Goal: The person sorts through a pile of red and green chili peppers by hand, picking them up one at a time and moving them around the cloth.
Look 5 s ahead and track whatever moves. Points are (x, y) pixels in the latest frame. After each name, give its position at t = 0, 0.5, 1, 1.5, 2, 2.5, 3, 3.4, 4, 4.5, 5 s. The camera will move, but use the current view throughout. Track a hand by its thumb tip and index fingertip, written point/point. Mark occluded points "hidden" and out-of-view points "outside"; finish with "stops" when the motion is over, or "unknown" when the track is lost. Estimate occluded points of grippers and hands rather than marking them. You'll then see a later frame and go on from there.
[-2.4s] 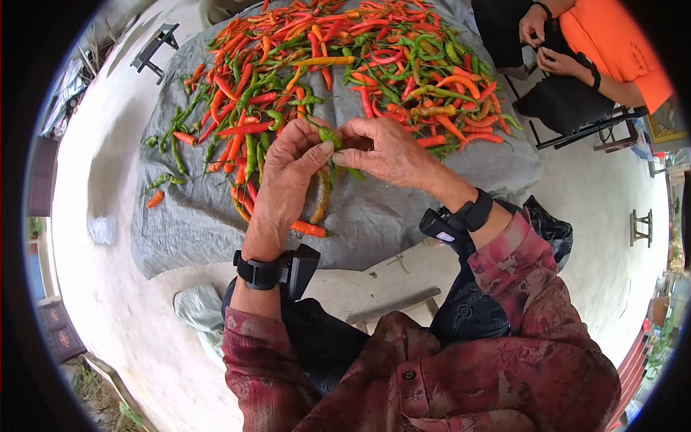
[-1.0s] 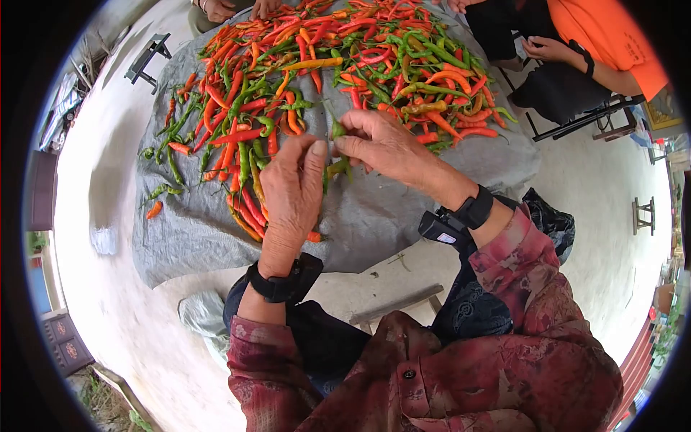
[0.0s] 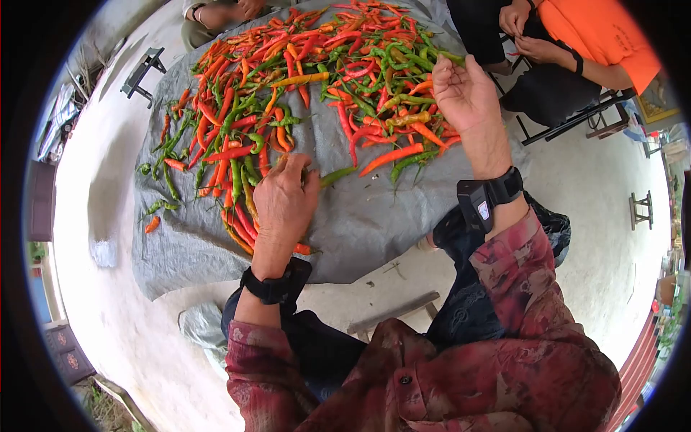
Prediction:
wrinkled yellow-orange chili pepper: hidden (315, 139) (320, 164) (335, 167) (361, 161) (368, 160) (373, 135) (396, 119) hidden hidden hidden
green chili pepper with yellowish base: (338, 175) (338, 175) (338, 175) (338, 175) (338, 175) (338, 175) (338, 175) (301, 135) (287, 147) (288, 145) (327, 122)
left hand: (314, 173)/(305, 161) (323, 175)/(310, 161) (294, 168)/(288, 150) (306, 178)/(302, 173) (316, 175)/(310, 172) (322, 172)/(313, 167) (324, 193)/(316, 177) (298, 159)/(286, 155) (299, 156)/(303, 148) (300, 159)/(305, 152) (321, 142)/(325, 142)
right hand: (468, 56)/(449, 58) (356, 102)/(348, 116) (318, 174)/(328, 176) (339, 175)/(342, 169) (365, 169)/(368, 163) (373, 162)/(376, 159) (377, 139)/(381, 136) (399, 105)/(405, 106) (403, 103)/(406, 93) (396, 168)/(384, 168) (384, 140)/(384, 134)

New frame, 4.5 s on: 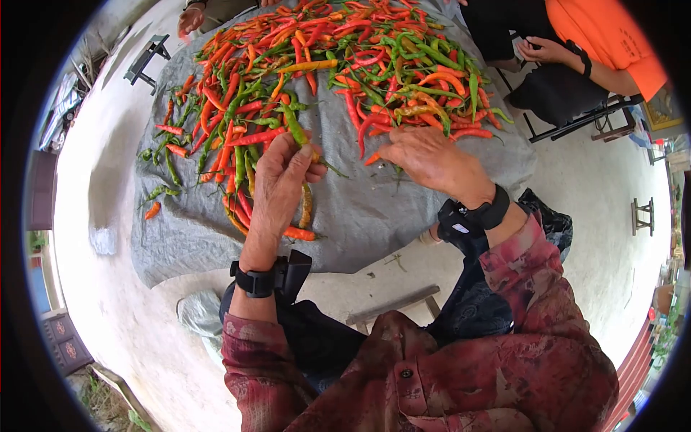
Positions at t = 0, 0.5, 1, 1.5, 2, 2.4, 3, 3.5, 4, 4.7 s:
green chili pepper with yellowish base: (296, 129) (340, 104) (368, 121) (358, 87) hidden hidden hidden hidden hidden hidden
curved dark green chili pepper: (419, 154) (420, 155) (424, 89) hidden hidden hidden hidden hidden hidden hidden
green chili pepper: hidden hidden hidden hidden hidden hidden (312, 157) (362, 98) hidden hidden
left hand: (306, 145)/(312, 138) (329, 128)/(333, 129) (349, 141)/(360, 141) (315, 149)/(319, 144) (280, 173)/(282, 162) (283, 151)/(280, 126) (293, 142)/(299, 142) (277, 147)/(272, 142) (297, 166)/(289, 162) (291, 143)/(283, 143)
right hand: (403, 158)/(392, 157) (394, 128)/(394, 122) (360, 130)/(362, 129) (360, 82)/(354, 87) (449, 44)/(415, 42) (393, 67)/(376, 77) (318, 174)/(324, 158) (368, 105)/(371, 101) (409, 82)/(413, 73) (285, 272)/(266, 244)

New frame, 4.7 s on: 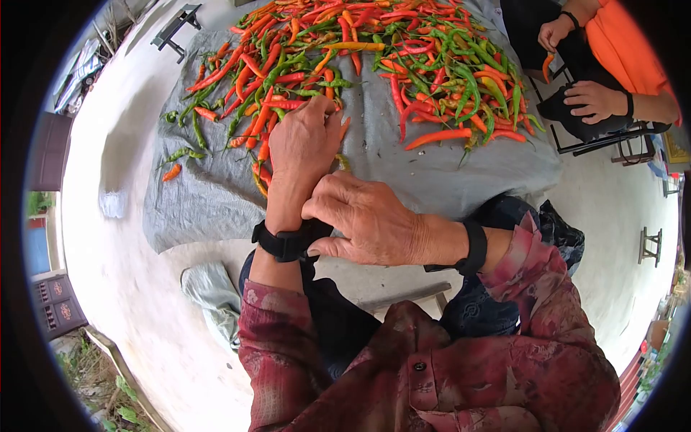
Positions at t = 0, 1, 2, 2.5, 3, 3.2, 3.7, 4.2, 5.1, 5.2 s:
long orange chili pepper: (343, 129) hidden (335, 143) (328, 99) (383, 87) (409, 67) (433, 46) (380, 74) (476, 61) (476, 61)
olive-brown chili pepper: (343, 163) (343, 163) (343, 163) (343, 163) (343, 163) (343, 163) (343, 163) (343, 163) (383, 119) (394, 88)
left hand: (339, 115)/(329, 115) (349, 121)/(343, 111) (317, 157)/(312, 150) (322, 130)/(314, 112) (363, 114)/(358, 103) (371, 130)/(361, 140) (374, 136)/(370, 143) (344, 154)/(358, 139) (341, 127)/(344, 117) (319, 124)/(320, 115)
right hand: (319, 246)/(306, 213) (309, 241)/(289, 216) (364, 123)/(368, 117) (382, 134)/(386, 130) (363, 128)/(369, 129) (378, 104)/(375, 108) (410, 74)/(403, 87) (387, 115)/(390, 117) (382, 138)/(386, 131) (392, 116)/(393, 117)

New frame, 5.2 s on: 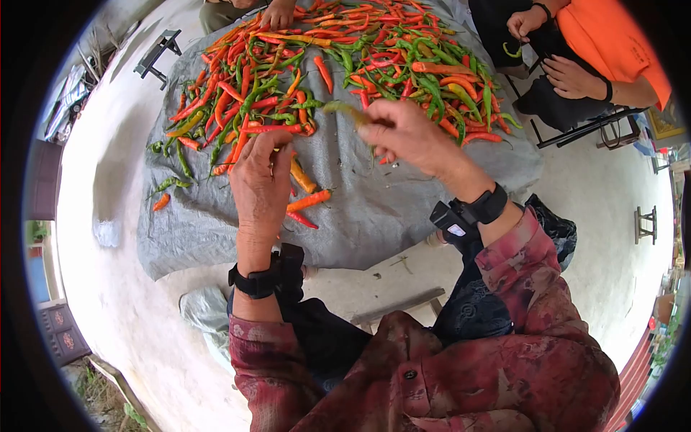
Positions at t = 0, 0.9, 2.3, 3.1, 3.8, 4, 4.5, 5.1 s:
bright orange chili pepper: (310, 201) (330, 183) (414, 150) (414, 150) (414, 150) hidden hidden hidden
golden yellow chili pepper: (301, 175) hidden (330, 164) (329, 164) (419, 161) stops
red-orange chili pepper: hidden hidden hidden hidden (348, 169) (335, 150) (329, 146) (365, 139)
left hand: (290, 150)/(289, 141) (330, 158)/(325, 144) (317, 173)/(321, 158) (306, 144)/(313, 160) (343, 175)/(347, 161) (340, 155)/(337, 141) (308, 139)/(315, 136) (316, 146)/(314, 149)
right hand: (358, 134)/(361, 134) (355, 137)/(357, 124) (350, 167)/(361, 157) (342, 175)/(334, 154) (407, 139)/(417, 126) (396, 136)/(404, 122) (347, 157)/(350, 145) (383, 149)/(386, 142)

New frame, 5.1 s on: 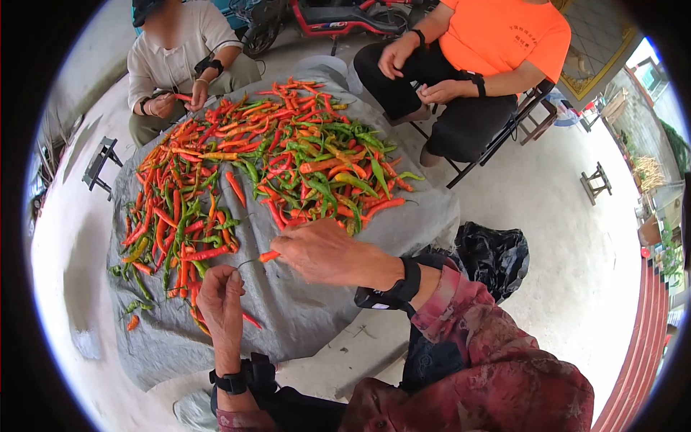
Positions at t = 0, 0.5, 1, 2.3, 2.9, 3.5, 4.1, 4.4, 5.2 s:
slender red chili pepper: (252, 321) (252, 321) (244, 307) hidden hidden hidden hidden hidden hidden
long curved green chili pepper: (203, 272) (203, 272) (203, 272) (230, 255) (280, 207) (290, 226) (299, 243) stops
yellow-green chili pepper: hidden hidden hidden hidden hidden (247, 307) (245, 287) (241, 283) hidden
left hand: (235, 271)/(235, 273) (207, 290)/(204, 281) (231, 309)/(229, 300) (236, 278)/(221, 269) (211, 281)/(206, 277) (232, 287)/(211, 267) (233, 275)/(216, 252) (210, 273)/(212, 266) (244, 302)/(247, 290)
right hand: (286, 259)/(287, 253) (299, 248)/(296, 238) (282, 272)/(277, 261) (275, 245)/(283, 234) (260, 233)/(257, 227) (254, 244)/(254, 254) (247, 299)/(260, 302) (261, 295)/(263, 286) (289, 253)/(291, 241)

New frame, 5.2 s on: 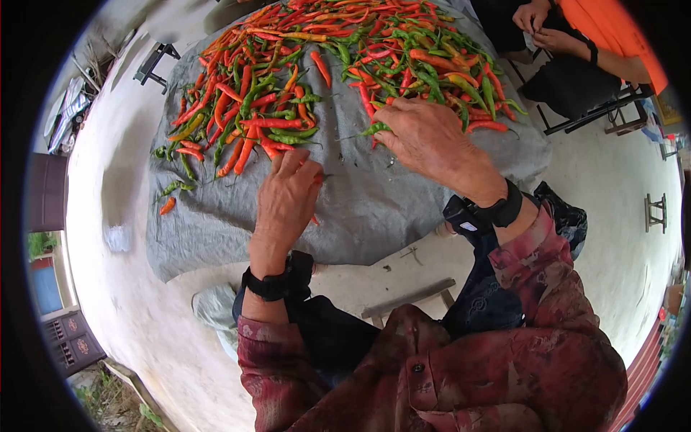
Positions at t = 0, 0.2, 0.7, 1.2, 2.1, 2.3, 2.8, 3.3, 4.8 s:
red chili pepper: (318, 178) (305, 159) (339, 116) (400, 105) hidden hidden hidden hidden hidden
tapered orange-red chili pepper: (314, 219) (314, 219) (314, 219) (303, 202) (338, 150) (358, 127) hidden hidden hidden
handful of red and green chili peppers: hidden hidden hidden hidden hidden hidden (283, 64) (290, 72) (286, 158)
left hand: (310, 187)/(317, 173) (316, 169)/(311, 155) (266, 168)/(260, 160) (299, 180)/(282, 171) (311, 138)/(327, 144) (257, 134)/(273, 133) (305, 84)/(294, 62) (305, 79)/(301, 80) (292, 188)/(281, 177)
right hand: (384, 137)/(389, 124) (359, 155)/(366, 140) (350, 133)/(356, 120) (421, 108)/(425, 92) (351, 166)/(363, 160) (375, 136)/(385, 134) (395, 128)/(403, 112) (400, 125)/(404, 110) (372, 138)/(372, 132)

